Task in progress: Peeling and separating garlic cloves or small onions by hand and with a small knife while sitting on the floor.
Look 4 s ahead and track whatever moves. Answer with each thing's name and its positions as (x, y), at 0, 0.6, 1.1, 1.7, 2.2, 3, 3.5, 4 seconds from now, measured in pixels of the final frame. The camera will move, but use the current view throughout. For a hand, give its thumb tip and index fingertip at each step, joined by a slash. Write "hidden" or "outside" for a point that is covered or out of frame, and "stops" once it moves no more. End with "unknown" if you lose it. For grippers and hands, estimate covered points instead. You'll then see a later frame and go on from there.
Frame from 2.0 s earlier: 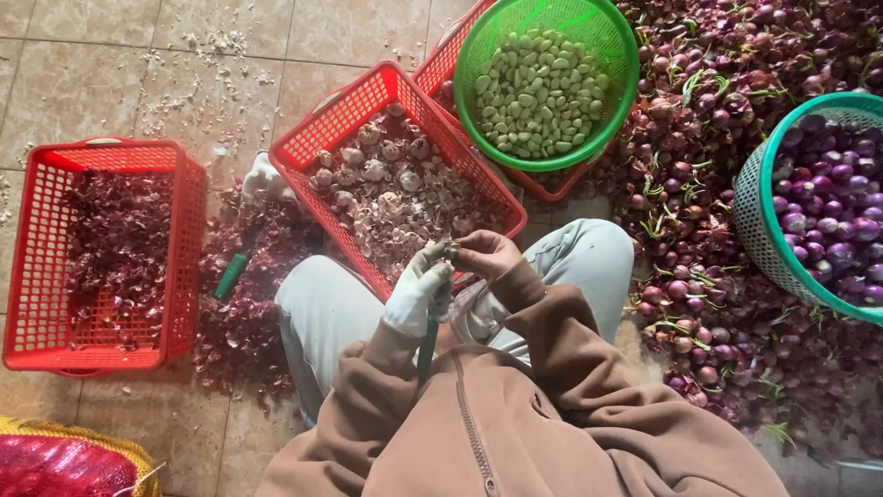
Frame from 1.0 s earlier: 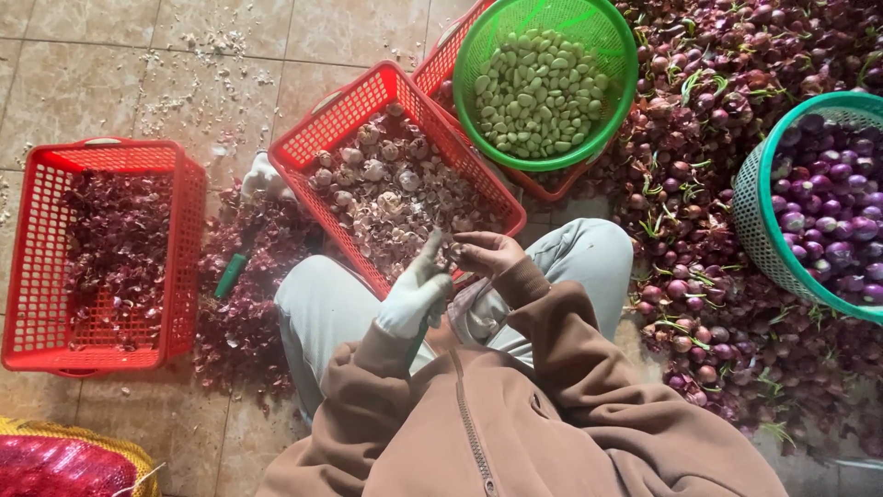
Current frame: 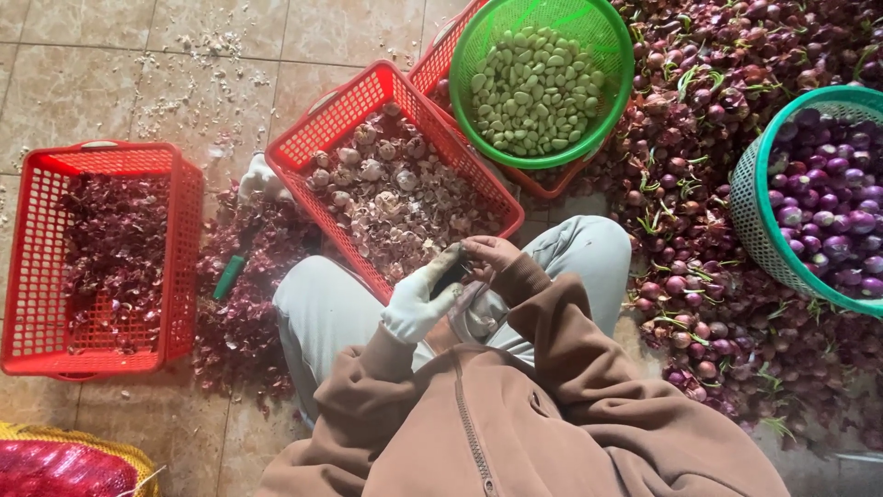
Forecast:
small green-handled knife: (443, 282) (445, 280) (422, 309) (440, 282) (425, 314) stops
left hand: (460, 288)/(457, 251) (462, 284)/(462, 245) (425, 262)/(425, 231) (462, 282)/(457, 245) (440, 274)/(434, 238) (449, 281)/(449, 243) (438, 273)/(442, 242) (445, 267)/(442, 237)

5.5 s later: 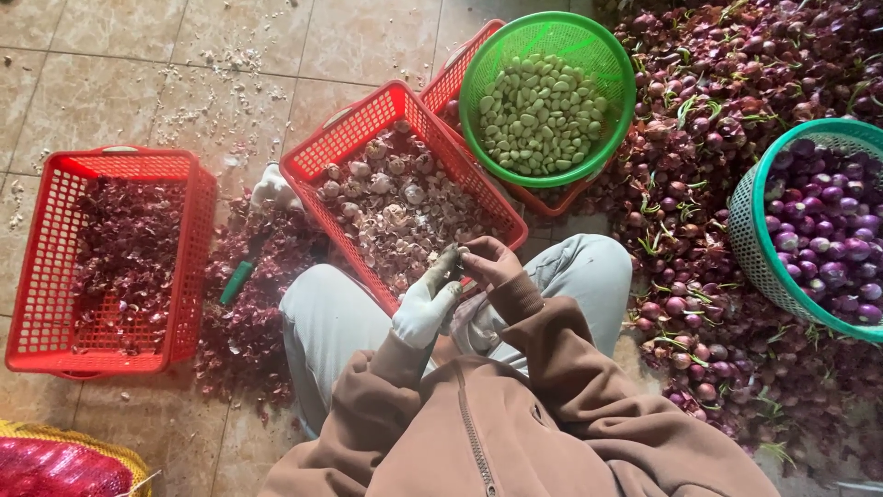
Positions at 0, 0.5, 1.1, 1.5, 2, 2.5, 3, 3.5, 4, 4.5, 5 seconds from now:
small green-handled knife: (439, 320) (438, 321) (441, 313) (437, 321) (430, 324) (409, 330) (405, 320) (428, 315) stops
small cluster of garlic cloves: hidden hidden hidden hidden hidden hidden hidden (447, 247) (456, 252) (450, 255) (469, 277)
left hand: (454, 282)/(453, 249) (452, 287)/(451, 250) (455, 274)/(452, 240) (453, 282)/(455, 248) (440, 278)/(444, 248) (421, 288)/(403, 247) (402, 274)/(402, 263) (437, 274)/(431, 243) (453, 289)/(450, 246) (440, 274)/(442, 241) (452, 284)/(446, 243)
right hand: (460, 255)/(463, 243) (457, 258)/(458, 244) (459, 257)/(461, 244) (459, 257)/(459, 242) (459, 254)/(458, 240) (458, 214)/(459, 213) (456, 232)/(457, 226) (451, 247)/(453, 237) (460, 253)/(451, 234) (451, 248)/(454, 234) (452, 251)/(449, 249)

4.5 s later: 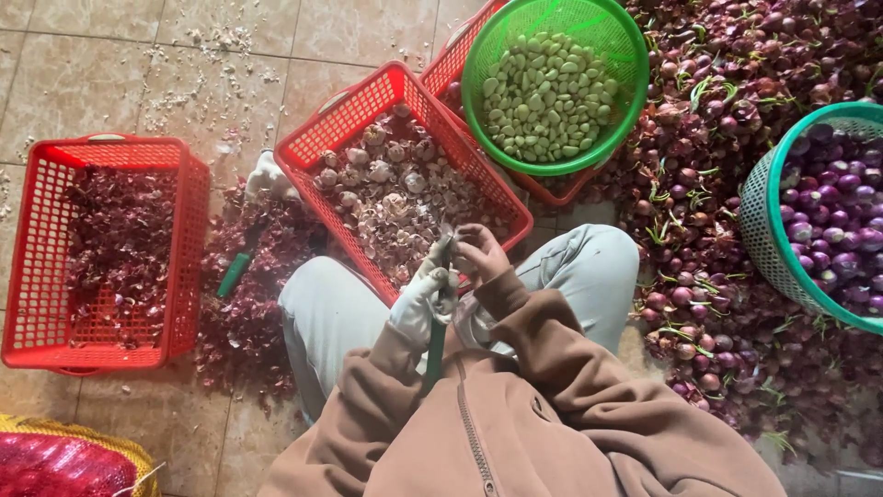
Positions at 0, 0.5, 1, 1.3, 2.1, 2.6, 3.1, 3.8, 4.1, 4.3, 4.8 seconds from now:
small green-handled knife: (440, 315) (435, 320) (443, 273) (448, 275) (432, 312) (424, 318) (438, 319) (441, 327) (439, 327) (443, 322) (437, 327)
small cluster of garlic cloves: (455, 248) (474, 272) (476, 275) (476, 274) (463, 269) (469, 275) (465, 262) (462, 263) (465, 256) stops
left hand: (447, 271)/(447, 236) (459, 282)/(452, 238) (457, 276)/(449, 241) (461, 279)/(454, 242) (453, 275)/(448, 245) (434, 268)/(437, 242) (461, 281)/(455, 244) (462, 283)/(458, 248) (458, 286)/(458, 252) (456, 285)/(458, 250) (448, 281)/(452, 244)
right hand: (456, 242)/(459, 227) (458, 245)/(454, 243) (456, 247)/(457, 249) (459, 248)/(461, 251) (451, 249)/(456, 249) (452, 267)/(449, 250) (458, 248)/(456, 238) (455, 255)/(458, 241) (457, 256)/(457, 237) stops

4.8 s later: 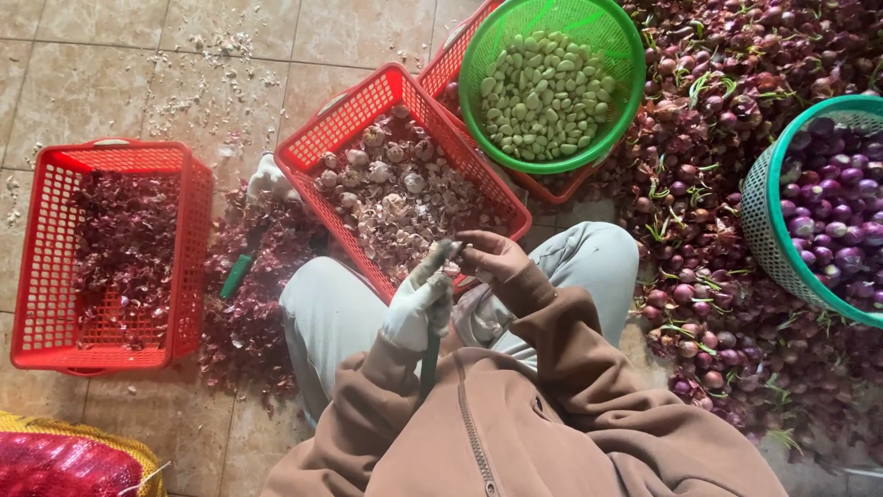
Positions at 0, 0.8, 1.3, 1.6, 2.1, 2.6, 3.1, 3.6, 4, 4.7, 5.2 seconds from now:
small cluster of garlic cloves: (459, 253) (465, 232) (460, 246) (464, 251) (465, 252) (462, 245) (458, 246) (463, 249) (463, 253) (460, 259) (464, 250)
left hand: (446, 279)/(449, 243) (445, 282)/(441, 241) (450, 284)/(442, 237) (454, 293)/(453, 244) (456, 287)/(455, 250) (439, 274)/(445, 240) (440, 279)/(440, 239) (453, 288)/(452, 247) (458, 283)/(453, 246) (454, 281)/(456, 255) (461, 291)/(456, 248)
right hand: (460, 252)/(455, 231) (464, 241)/(459, 214) (464, 245)/(469, 239) (473, 237)/(470, 237) (464, 263)/(462, 220) (457, 249)/(454, 233) (460, 249)/(451, 232) (466, 244)/(465, 233) (464, 249)/(465, 246) (455, 261)/(447, 246) (470, 247)/(462, 238)

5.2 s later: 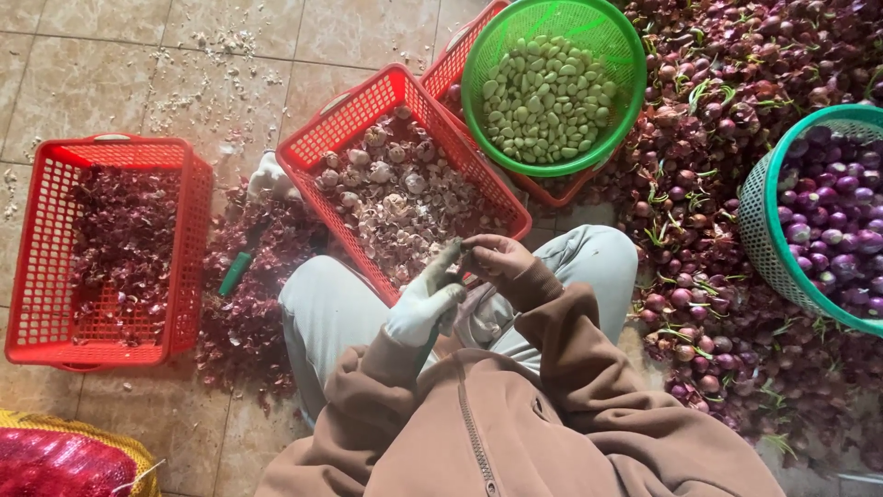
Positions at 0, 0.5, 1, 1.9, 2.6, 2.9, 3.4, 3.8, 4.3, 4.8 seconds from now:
small green-handled knife: (437, 320) (451, 282) (454, 285) (437, 317) (437, 319) (426, 315) (435, 316) (441, 321) stops
left hand: (462, 292)/(457, 249) (470, 290)/(465, 242) (467, 294)/(471, 250) (457, 279)/(458, 238) (439, 269)/(451, 238) (429, 266)/(428, 229) (449, 279)/(442, 238) (463, 286)/(461, 244) (460, 286)/(453, 239) (458, 277)/(453, 238)
right hand: (471, 249)/(463, 239) (471, 258)/(466, 236) (476, 254)/(467, 240) (471, 253)/(467, 240) (470, 247)/(464, 232) (525, 192)/(515, 180) (474, 241)/(466, 219) (468, 237)/(462, 227) (465, 243)/(463, 226) (456, 245)/(458, 234)

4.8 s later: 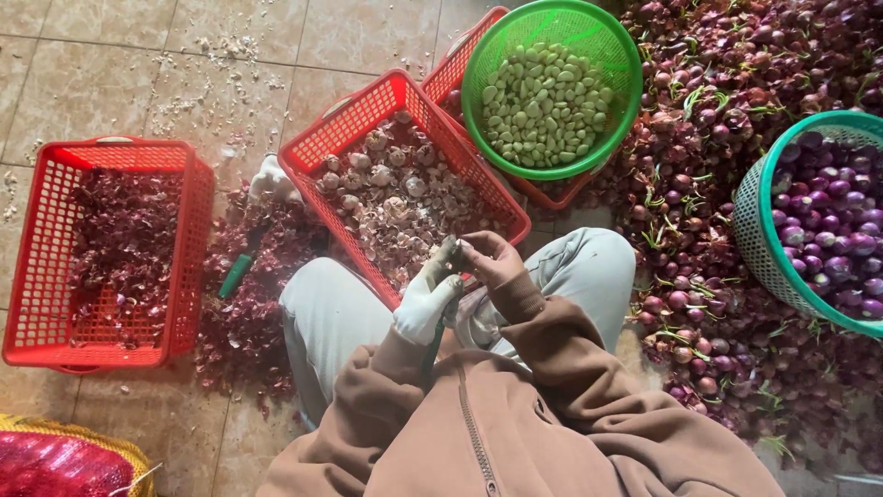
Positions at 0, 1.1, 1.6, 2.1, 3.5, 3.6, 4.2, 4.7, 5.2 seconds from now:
small green-handled knife: (441, 320) (436, 313) (441, 278) (454, 308) (443, 309) (443, 309) (443, 312) (447, 306) (440, 314)
small cluster of garlic cloves: (459, 248) (469, 264) (458, 260) (468, 295) (466, 236) (466, 238) (468, 235) (471, 238) (464, 240)
left hand: (457, 278)/(452, 240) (446, 262)/(452, 250) (450, 281)/(445, 266) (465, 317)/(463, 297) (461, 270)/(459, 236) (463, 270)/(460, 237) (462, 271)/(462, 241) (468, 269)/(464, 237) (453, 264)/(455, 235)
right hand: (456, 246)/(457, 236) (463, 247)/(453, 234) (463, 262)/(458, 252) (470, 294)/(459, 284) (464, 240)/(462, 224) (457, 244)/(456, 228) (466, 239)/(463, 222) stops

